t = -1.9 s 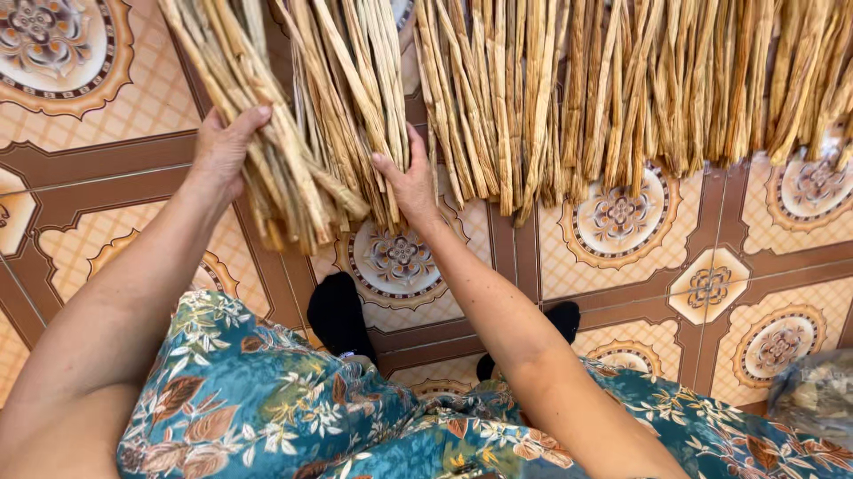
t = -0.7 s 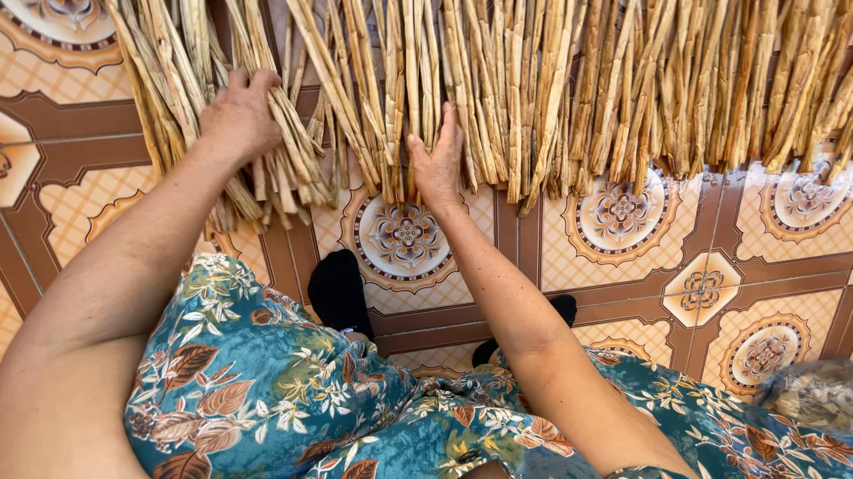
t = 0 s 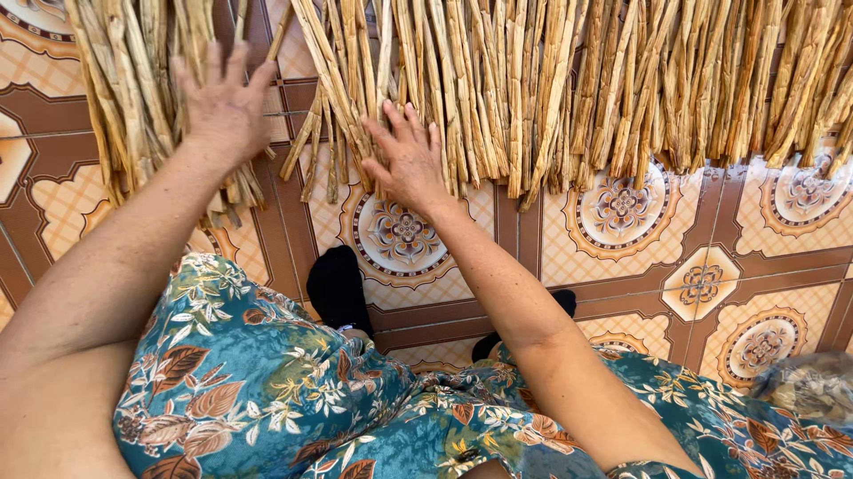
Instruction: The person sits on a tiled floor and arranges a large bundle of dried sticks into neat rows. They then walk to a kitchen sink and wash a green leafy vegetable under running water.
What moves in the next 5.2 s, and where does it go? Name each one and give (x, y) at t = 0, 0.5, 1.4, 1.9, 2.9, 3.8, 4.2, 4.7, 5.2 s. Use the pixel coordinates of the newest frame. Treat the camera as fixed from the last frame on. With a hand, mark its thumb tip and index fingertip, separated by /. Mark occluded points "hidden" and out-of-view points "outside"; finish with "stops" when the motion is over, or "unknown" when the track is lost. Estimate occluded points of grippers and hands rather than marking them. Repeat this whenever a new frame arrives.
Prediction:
bundle of dried sticks: (167, 100) (189, 98) (168, 106) (192, 106) (98, 123) (111, 134) (108, 141) (77, 137) (36, 147)
bunch of dried sticks: (380, 87) (410, 91) (381, 100) (322, 95) stops
left hand: (249, 125)/(270, 62) (299, 132)/(329, 106) (276, 88)/(266, 65) (300, 138)/(270, 81) (72, 99)/(49, 82) (84, 104)/(70, 90) (60, 101)/outside (30, 120)/outside (91, 63)/(41, 43)
right hand: (365, 161)/(366, 110) (395, 149)/(410, 91) (403, 144)/(399, 133) (381, 154)/(374, 143) (358, 181)/(346, 157) stops

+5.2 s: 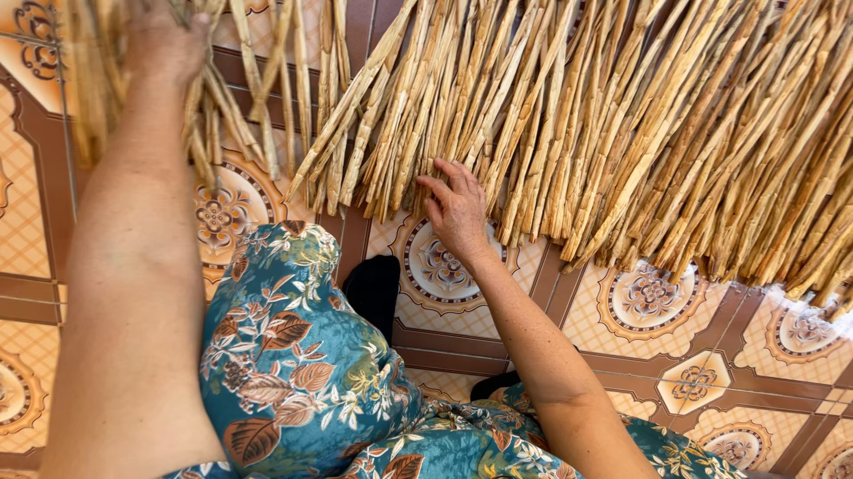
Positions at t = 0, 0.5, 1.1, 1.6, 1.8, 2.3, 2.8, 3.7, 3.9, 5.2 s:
bundle of dried sticks: (133, 73) (142, 85) (137, 81) (148, 79) (126, 81) (136, 84) (174, 97) (250, 102) (258, 101) (269, 96)
bunch of dried sticks: (413, 106) (413, 106) (413, 106) (413, 106) (413, 106) (413, 106) (413, 106) (413, 106) (413, 106) (461, 113)
left hand: (216, 12)/outside (244, 61)/(207, 7) (136, 81)/(82, 57) (126, 61)/(67, 15) (246, 78)/(195, 25) (102, 112)/(45, 71) (280, 96)/(259, 59) (372, 119)/(358, 68) (373, 147)/(376, 95) (376, 176)/(384, 109)
right hand: (428, 200)/(422, 179) (427, 198)/(421, 179) (425, 200)/(421, 178) (426, 198)/(422, 177) (425, 198)/(421, 178) (428, 200)/(422, 178) (428, 203)/(424, 176) (428, 214)/(428, 176) (428, 214)/(427, 176) (447, 186)/(461, 139)

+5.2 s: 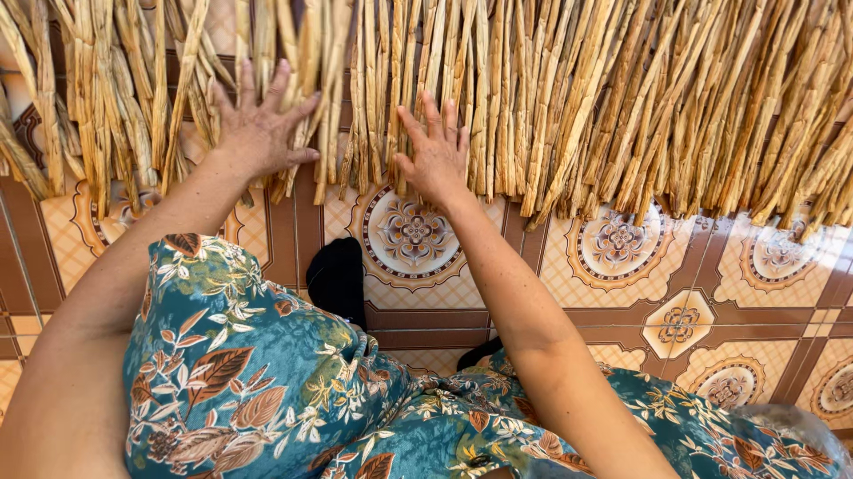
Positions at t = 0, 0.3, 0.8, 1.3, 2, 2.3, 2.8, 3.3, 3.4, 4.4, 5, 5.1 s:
bundle of dried sticks: (187, 87) (143, 104) (133, 128) (137, 99) (119, 111) (103, 130) (113, 123) (132, 113) (139, 116) (98, 136) (167, 111) (168, 101)
bunch of dried sticks: (400, 87) (382, 89) (343, 87) (343, 87) (343, 87) (343, 87) (343, 87) (343, 87) (343, 87) (343, 87) (359, 102) (359, 97)
left hand: (317, 158)/(313, 88) (244, 94)/(228, 60) (244, 189)/(198, 165) (157, 124)/(121, 86) (101, 93)/(43, 56) (74, 105)/(64, 105) (165, 157)/(130, 163) (157, 115)/(128, 117) (173, 124)/(132, 119) (196, 136)/(186, 100) (292, 178)/(295, 134) (294, 177)/(292, 128)
right hand: (393, 159)/(398, 109) (392, 164)/(393, 111) (308, 244)/(272, 205) (333, 205)/(314, 175) (335, 198)/(321, 178) (331, 200)/(313, 181) (327, 196)/(311, 176) (328, 197)/(313, 178) (326, 198)/(311, 179) (326, 206)/(310, 183) (354, 161)/(355, 111) (337, 164)/(340, 106)

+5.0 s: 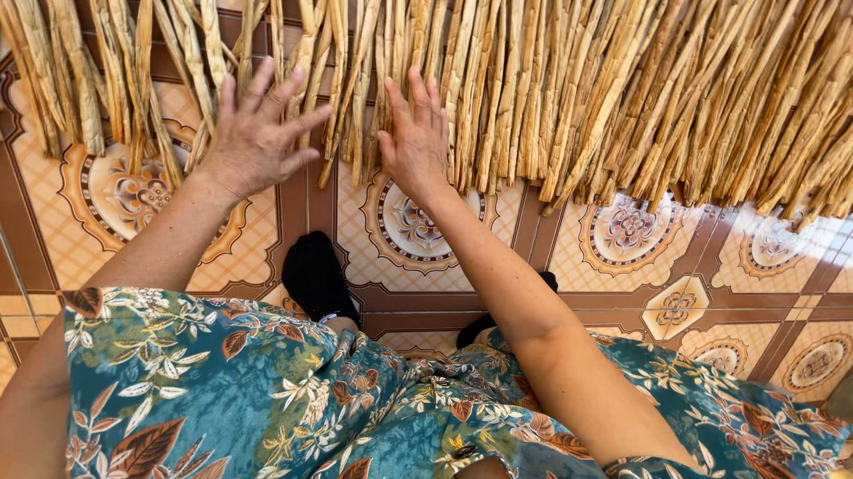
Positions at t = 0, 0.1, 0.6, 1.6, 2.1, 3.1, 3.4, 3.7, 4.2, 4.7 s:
bundle of dried sticks: (173, 73) (175, 62) (147, 65) (155, 57) (190, 43) (148, 69) (146, 62) (149, 46) (186, 34) (183, 22)
bunch of dried sticks: (386, 73) (386, 67) (370, 74) (365, 85) (365, 85) (365, 85) (365, 85) (365, 85) (365, 85) (422, 68)
left hand: (309, 154)/(313, 105) (310, 152)/(309, 99) (284, 119)/(269, 77) (194, 102)/(178, 87) (221, 103)/(202, 95) (224, 127)/(188, 105) (226, 127)/(213, 125) (219, 87)/(206, 72) (310, 104)/(321, 39) (285, 100)/(275, 33)
right hand: (377, 137)/(382, 83) (357, 140)/(363, 76) (374, 116)/(375, 73) (392, 113)/(388, 79) unknown

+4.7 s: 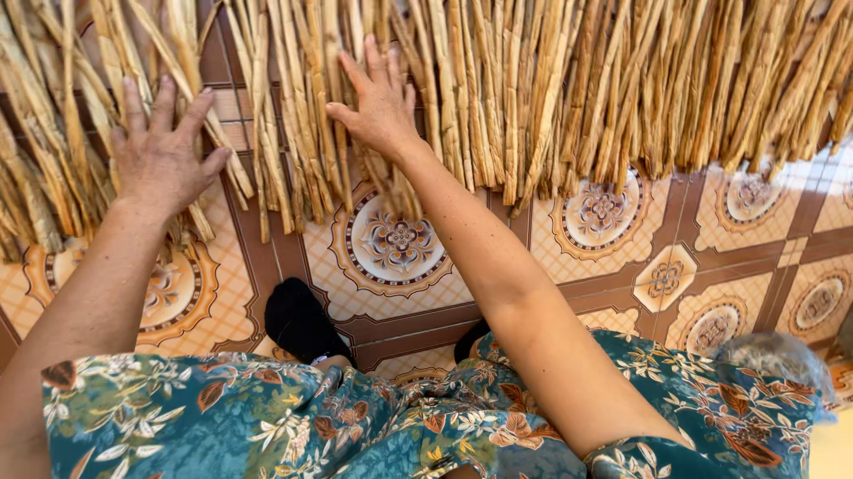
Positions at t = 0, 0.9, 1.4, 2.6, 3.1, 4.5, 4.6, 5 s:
bundle of dried sticks: (113, 106) (149, 123) (133, 118) (151, 90) (163, 98) (124, 150) stops
bunch of dried sticks: (346, 106) (368, 116) (365, 112) (375, 110) (375, 106) (334, 123) stops
left hand: (231, 157)/(207, 97) (294, 201)/(296, 146) (294, 203)/(295, 150) (296, 212)/(293, 160) (293, 217)/(290, 161) (350, 270)/(365, 249) (347, 276)/(360, 253) (339, 254)/(354, 227)
right hand: (336, 108)/(355, 49) (424, 102)/(456, 61) (390, 104)/(420, 51) (425, 98)/(457, 54) (486, 85)/(519, 48) (534, 156)/(524, 147) (443, 218)/(432, 218) (394, 253)/(377, 242)

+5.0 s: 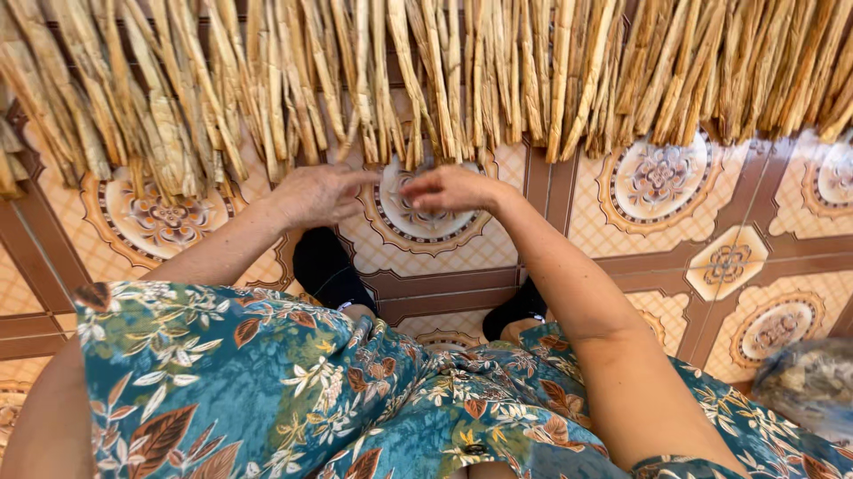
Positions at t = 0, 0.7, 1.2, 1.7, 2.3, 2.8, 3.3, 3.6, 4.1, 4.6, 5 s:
bundle of dried sticks: (153, 87) (153, 87) (153, 87) (153, 87) (153, 87) (158, 93) (181, 118) (194, 134) (142, 132) (191, 86) (235, 45)
bunch of dried sticks: (373, 80) (373, 80) (373, 80) (373, 80) (373, 80) (373, 80) (373, 80) (373, 80) (373, 80) (398, 78) (423, 66)
left hand: (359, 206)/(377, 179) (269, 218)/(248, 201) (207, 220)/(203, 223) (35, 194)/(57, 192) outside (16, 113)/outside unknown
right hand: (417, 210)/(401, 198) (334, 213)/(317, 195) (292, 223)/(267, 205) (273, 222)/(242, 206) (283, 202)/(265, 192) (289, 206)/(270, 194) (307, 199)/(285, 180) (301, 217)/(273, 195) (328, 201)/(302, 182) (376, 140)/(363, 87) (490, 97)/(491, 50)

